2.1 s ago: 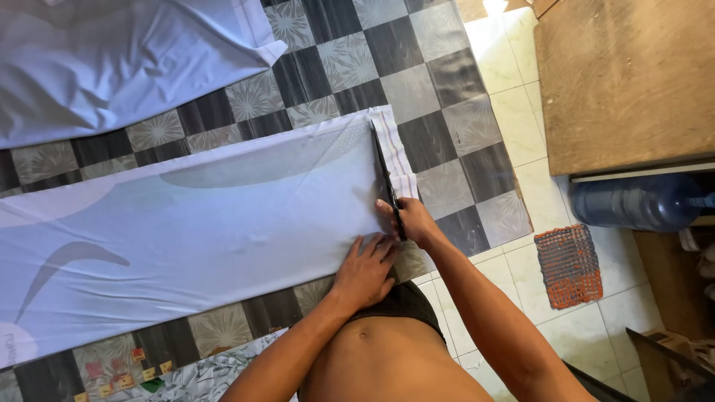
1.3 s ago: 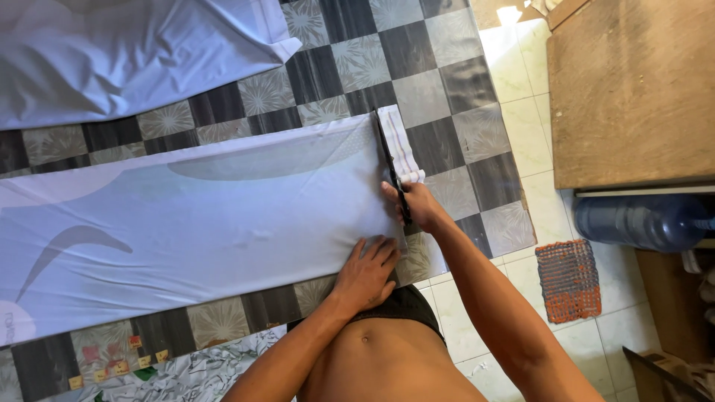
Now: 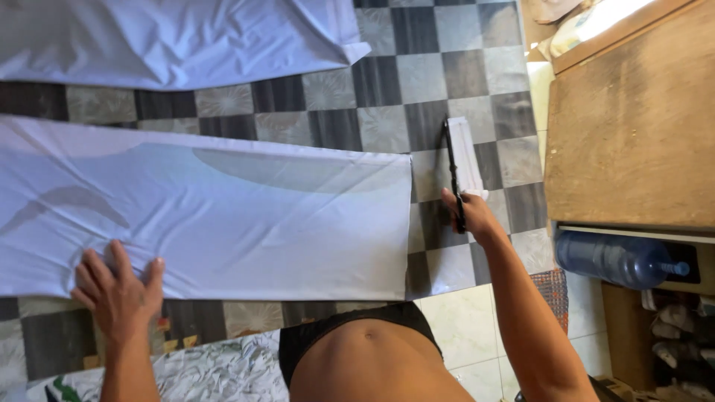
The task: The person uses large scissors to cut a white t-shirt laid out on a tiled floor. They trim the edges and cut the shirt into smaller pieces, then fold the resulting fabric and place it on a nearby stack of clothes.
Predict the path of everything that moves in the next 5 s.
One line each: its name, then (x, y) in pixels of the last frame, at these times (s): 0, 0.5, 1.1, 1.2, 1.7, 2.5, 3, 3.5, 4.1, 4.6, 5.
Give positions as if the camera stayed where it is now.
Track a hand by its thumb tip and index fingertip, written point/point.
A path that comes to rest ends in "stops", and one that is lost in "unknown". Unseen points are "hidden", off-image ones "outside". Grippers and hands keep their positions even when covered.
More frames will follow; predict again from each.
large black-handled scissors: (455, 179) (423, 236) (467, 198) (468, 194) (473, 192) (467, 194) (489, 159) (488, 159) (481, 158) stops
long white printed fabric panel: (201, 218) (171, 221) (240, 234) (243, 236) (248, 224) (262, 235) (245, 235) (230, 231) (215, 218) (207, 219) (207, 220)
left hand: (158, 260)/(113, 243) (188, 242)/(141, 224) (426, 246)/(408, 221) (422, 225)/(405, 206) (404, 192)/(399, 195) (413, 201)/(398, 193) (401, 250)/(393, 243) (309, 300)/(300, 296) (75, 277)/(67, 271) (80, 281)/(66, 278) (80, 282)/(66, 278)
right hand: (442, 190)/(455, 218) (431, 267)/(446, 270) (480, 220)/(490, 215) (484, 215)/(493, 212) (484, 212)/(493, 210) (481, 216)/(489, 211) (508, 193)/(509, 176) (512, 189)/(505, 166) (420, 186)/(421, 183) (415, 189)/(416, 185) (416, 190)/(418, 188)

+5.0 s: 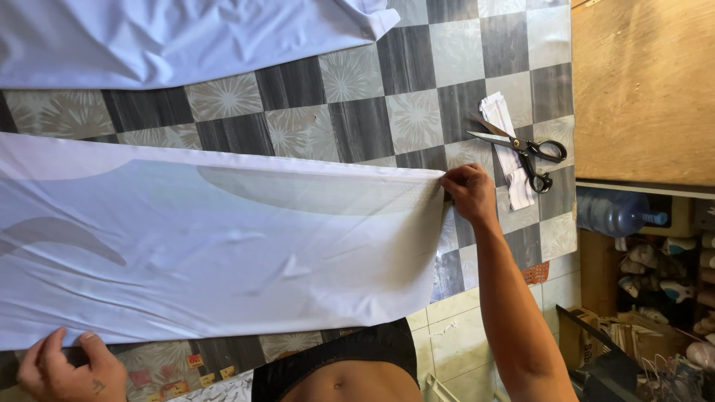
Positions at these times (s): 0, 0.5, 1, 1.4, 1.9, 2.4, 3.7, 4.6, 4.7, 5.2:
large black-handled scissors: (517, 145) (517, 145) (517, 145) (517, 145) (517, 145) (517, 145) (548, 176) (490, 176) (490, 176) (485, 172)
long white printed fabric panel: (218, 243) (216, 245) (209, 244) (233, 239) (245, 240) (199, 237) (294, 233) (308, 243) stops
left hand: (81, 332)/(63, 331) (79, 334)/(63, 332) (65, 325)/(47, 324) (13, 258)/outside outside (86, 202)/(19, 176) (451, 192)/(424, 170) (441, 190)/(423, 170) (441, 190)/(422, 171) (447, 189)/(428, 171)
right hand: (443, 181)/(444, 178) (446, 178)/(446, 175) (443, 172)/(446, 170) (453, 168)/(466, 159) (463, 171)/(461, 175) (464, 168)/(470, 160) (570, 201)/(552, 191) (514, 198)/(513, 183) (512, 198)/(513, 183) (509, 194)/(507, 178)

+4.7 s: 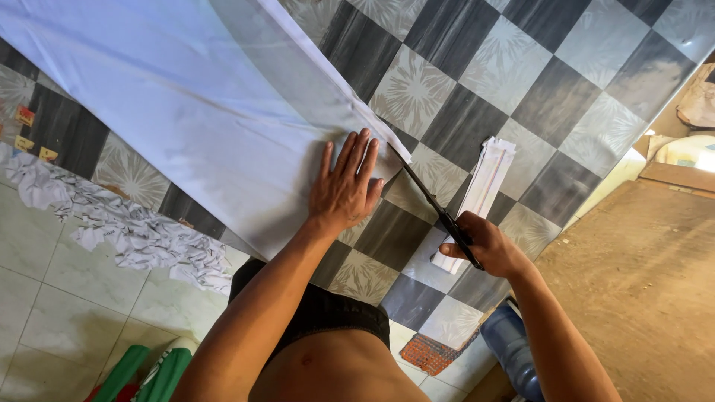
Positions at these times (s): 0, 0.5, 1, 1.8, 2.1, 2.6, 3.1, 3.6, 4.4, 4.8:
large black-handled scissors: (438, 209) (437, 203) (434, 200) (423, 187) (418, 181) (411, 170) (404, 164) (389, 150) (422, 151) (408, 159)
long white printed fabric panel: (207, 100) (211, 104) (217, 113) (217, 120) (217, 122) (217, 120) (219, 118) (219, 121) (212, 108) (203, 103)
left hand: (383, 178)/(377, 140) (388, 181)/(384, 147) (387, 181)/(378, 142) (384, 182)/(381, 155) (385, 183)/(384, 157) (385, 184)/(388, 161) (384, 183)/(387, 161) (385, 185)/(383, 165) (365, 170)/(366, 161) (330, 162)/(312, 130)
right hand: (440, 247)/(455, 239) (441, 242)/(455, 231) (436, 238)/(454, 228) (428, 228)/(451, 221) (426, 219)/(448, 213) (421, 214)/(443, 206) (413, 205)/(435, 198) (396, 190)/(420, 184) (437, 184)/(451, 196) (417, 202)/(442, 198)

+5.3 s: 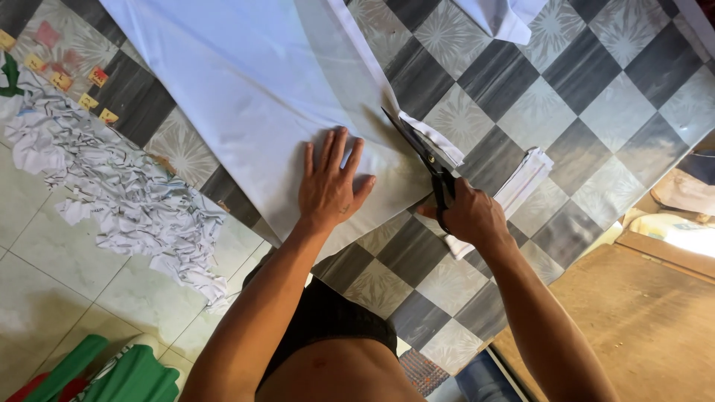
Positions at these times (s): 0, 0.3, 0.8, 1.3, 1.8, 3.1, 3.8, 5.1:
large black-handled scissors: (432, 165) (448, 186) (451, 191) (431, 176) (430, 172) (427, 161) (419, 150) (414, 135)
long white printed fabric panel: (268, 95) (275, 96) (277, 108) (278, 112) (279, 114) (279, 117) (279, 116) (284, 114)
right hand: (429, 203)/(449, 201) (445, 228)/(472, 227) (452, 237)/(480, 236) (428, 215)/(454, 217) (421, 215)/(454, 215) (416, 205)/(448, 207) (408, 196)/(441, 197) (407, 173)/(435, 181)

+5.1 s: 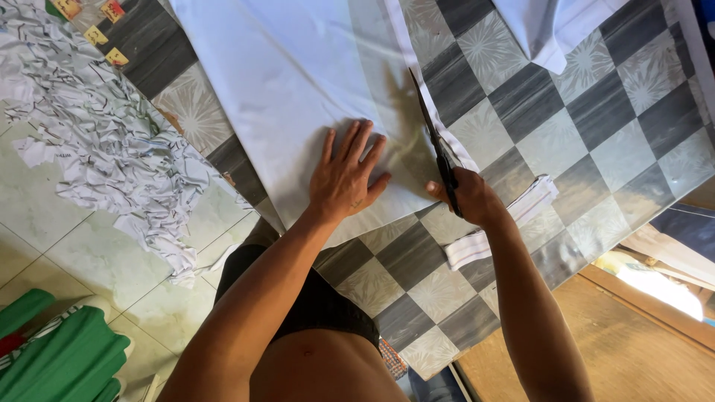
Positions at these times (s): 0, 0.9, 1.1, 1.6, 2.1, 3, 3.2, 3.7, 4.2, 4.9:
large black-handled scissors: (437, 143) (430, 123) (430, 118) (436, 130) (425, 110) (416, 84) (413, 82) (410, 73) (406, 64) (395, 38)
long white printed fabric panel: (313, 95) (309, 91) (308, 90) (306, 75) (306, 85) (299, 72) (298, 67) (290, 58) (279, 39) (270, 19)
left hand: (389, 174)/(384, 137) (389, 176)/(383, 138) (389, 176)/(383, 138) (391, 162)/(384, 121) (379, 125)/(365, 72) stops
right hand: (424, 179)/(446, 192) (406, 172)/(441, 175) (407, 166)/(441, 170) (428, 166)/(446, 187) (415, 149)/(438, 164) (411, 128)/(429, 147) (407, 128)/(428, 144) (401, 119)/(422, 133) (394, 101)/(416, 121) (378, 78)/(404, 102)

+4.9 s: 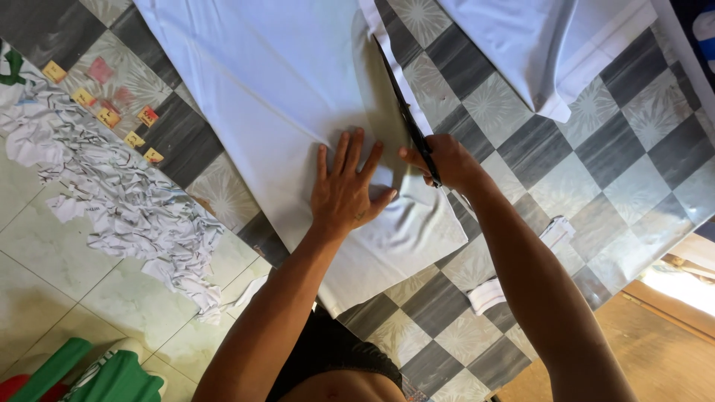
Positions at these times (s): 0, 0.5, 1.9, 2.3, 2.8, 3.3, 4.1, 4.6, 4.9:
large black-handled scissors: (408, 114) (402, 101) (380, 50) (374, 39) (370, 32) (366, 16) (358, 3) (362, 11) (399, 146)
long white printed fabric panel: (290, 106) (286, 98) (287, 80) (285, 77) (282, 74) (283, 73) (281, 77) (276, 79) (270, 68)
left hand: (395, 192)/(381, 143) (395, 191)/(381, 142) (393, 187)/(378, 140) (392, 186)/(378, 139) (392, 186)/(376, 138) (392, 185)/(376, 138) (391, 190)/(375, 139) (386, 186)/(368, 139) (239, 92)/(200, 35)
right hand: (395, 150)/(421, 169) (393, 136)/(415, 152) (367, 86)/(396, 108) (362, 76)/(391, 101) (359, 72)/(388, 92) (352, 54)/(384, 79) (342, 33)/(372, 65) (356, 38)/(385, 87) (385, 185)/(396, 185)

